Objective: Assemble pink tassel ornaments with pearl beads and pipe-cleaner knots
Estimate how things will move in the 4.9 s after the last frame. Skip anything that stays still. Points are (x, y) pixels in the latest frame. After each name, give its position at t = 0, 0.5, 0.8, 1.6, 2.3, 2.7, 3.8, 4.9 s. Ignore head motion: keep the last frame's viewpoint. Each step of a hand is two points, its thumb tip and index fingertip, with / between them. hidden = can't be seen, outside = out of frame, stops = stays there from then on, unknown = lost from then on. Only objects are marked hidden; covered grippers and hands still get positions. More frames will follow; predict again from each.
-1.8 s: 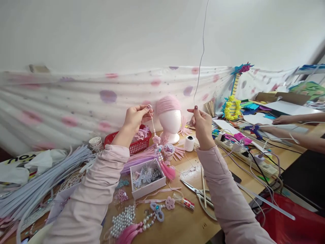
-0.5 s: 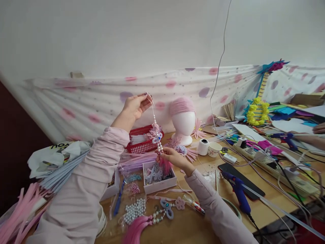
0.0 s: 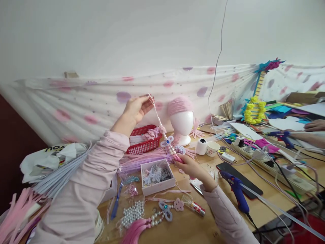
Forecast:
pink tassel ornament with pearls, blue knot and beaded loop: (171, 148) (183, 170) (186, 172) stops
pink tassel ornament with pearls, blue knot and bare cord: (151, 222) (151, 222) (151, 222) (151, 222) (144, 208) (140, 216) (140, 219) (148, 214)
right hand: (169, 162)/(168, 160) (194, 177)/(195, 173) (196, 176)/(196, 171) (181, 185)/(182, 187) (173, 176)/(177, 183) (147, 199)/(149, 204) (142, 210)/(147, 219) (148, 204)/(150, 212)

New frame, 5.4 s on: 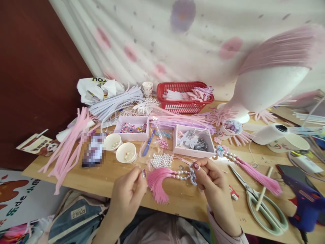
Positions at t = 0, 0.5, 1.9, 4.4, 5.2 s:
pink tassel ornament with pearls, blue knot and bare cord: (175, 174) (174, 175) (171, 171) hidden (183, 173)
right hand: (195, 163)/(194, 170) (181, 166)/(182, 173) (176, 172)/(176, 180) unknown

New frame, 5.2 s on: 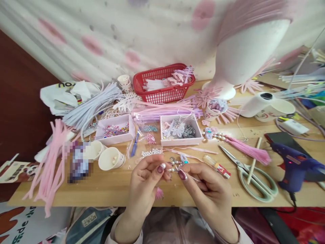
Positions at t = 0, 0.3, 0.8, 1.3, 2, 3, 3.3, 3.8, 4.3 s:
pink tassel ornament with pearls, blue knot and bare cord: (172, 166) (177, 163) (179, 164) (178, 165) (173, 164) (164, 165) (161, 167) (162, 171) (165, 171)
white pearl bead: (163, 166) (169, 168) (175, 169) (175, 173) (167, 167) (133, 180) (144, 181) (147, 176) (149, 175)
left hand: (164, 166)/(162, 161) (171, 167)/(169, 165) (174, 169)/(174, 164) (172, 169)/(176, 162) (166, 168)/(166, 161) (131, 182)/(130, 176) (141, 182)/(142, 175) (144, 178)/(147, 171) (147, 177)/(150, 172)
right hand: (180, 174)/(176, 176) (178, 174)/(172, 176) (179, 173)/(174, 179) (180, 173)/(173, 175) (183, 179)/(180, 173) (203, 165)/(209, 170) (173, 158)/(171, 161) (175, 160)/(173, 165) (182, 158)/(181, 161)

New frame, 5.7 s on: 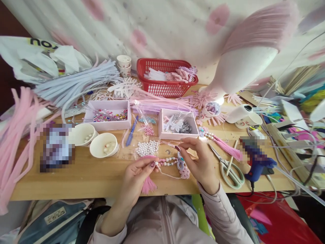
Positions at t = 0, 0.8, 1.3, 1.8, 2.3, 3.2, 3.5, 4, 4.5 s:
pink tassel ornament with pearls, blue knot and bare cord: (165, 161) (178, 160) (176, 159) (176, 159) (176, 160) (173, 160) (175, 160) (173, 160) (168, 164)
white pearl bead: (156, 163) (175, 164) (178, 166) (178, 168) hidden hidden hidden hidden hidden
left hand: (157, 164)/(156, 160) (176, 161)/(176, 159) (179, 165)/(179, 162) (180, 167)/(179, 162) (183, 168)/(180, 165) (174, 166)/(179, 163) (172, 164)/(178, 163) (177, 165)/(177, 170) (171, 160)/(172, 165)
right hand: (180, 148)/(180, 143) (188, 156)/(187, 161) (184, 160)/(185, 166) (184, 161)/(184, 167) (185, 162)/(185, 168) (180, 164)/(179, 168) (188, 160)/(183, 168) (186, 158)/(183, 170) (186, 164)/(183, 174)

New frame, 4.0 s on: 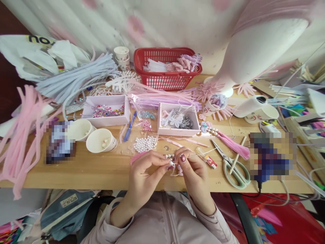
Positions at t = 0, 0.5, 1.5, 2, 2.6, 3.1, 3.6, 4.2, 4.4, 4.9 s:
pink tassel ornament with pearls, blue knot and bare cord: (168, 157) (162, 161) (165, 160) (168, 159) (165, 158) (158, 157) (161, 161) (155, 158) stops
left hand: (171, 162)/(170, 168) (166, 157)/(167, 162) (136, 126)/(135, 133) (150, 142)/(149, 150) (170, 164)/(174, 166) (136, 147)/(132, 135) (135, 148)/(129, 136) (136, 150)/(130, 150) (133, 153)/(129, 149) (124, 154)/(131, 149)
right hand: (181, 155)/(177, 167) (180, 162)/(177, 172) (190, 155)/(185, 164) (206, 143)/(212, 161) (178, 163)/(172, 167) (160, 152)/(160, 161) (173, 144)/(177, 153) (158, 150)/(158, 157) stops

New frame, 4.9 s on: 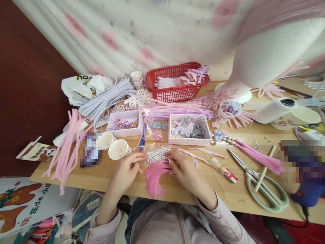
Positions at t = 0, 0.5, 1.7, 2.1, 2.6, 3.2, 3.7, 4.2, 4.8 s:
pink tassel ornament with pearls, blue knot and bare cord: (166, 167) (166, 168) (169, 168) (169, 168) (165, 168) (170, 173) (165, 183) (166, 183) (165, 167)
small white pearl bead: hidden hidden hidden hidden (155, 159) (167, 163) (170, 166) stops
left hand: (138, 162)/(144, 157) (144, 158)/(150, 161) (150, 151)/(155, 153) (148, 149)/(150, 151) (156, 155)/(157, 159) (170, 160)/(170, 161) (169, 163)/(171, 162) (174, 163)/(173, 161) (173, 163)/(173, 161)
right hand: (170, 161)/(169, 166) (169, 161)/(168, 167) (171, 156)/(174, 166) (174, 160)/(174, 166) (171, 166)/(167, 171) (170, 169)/(165, 173) (173, 169)/(169, 175) (174, 169)/(169, 172) (175, 171)/(168, 172)

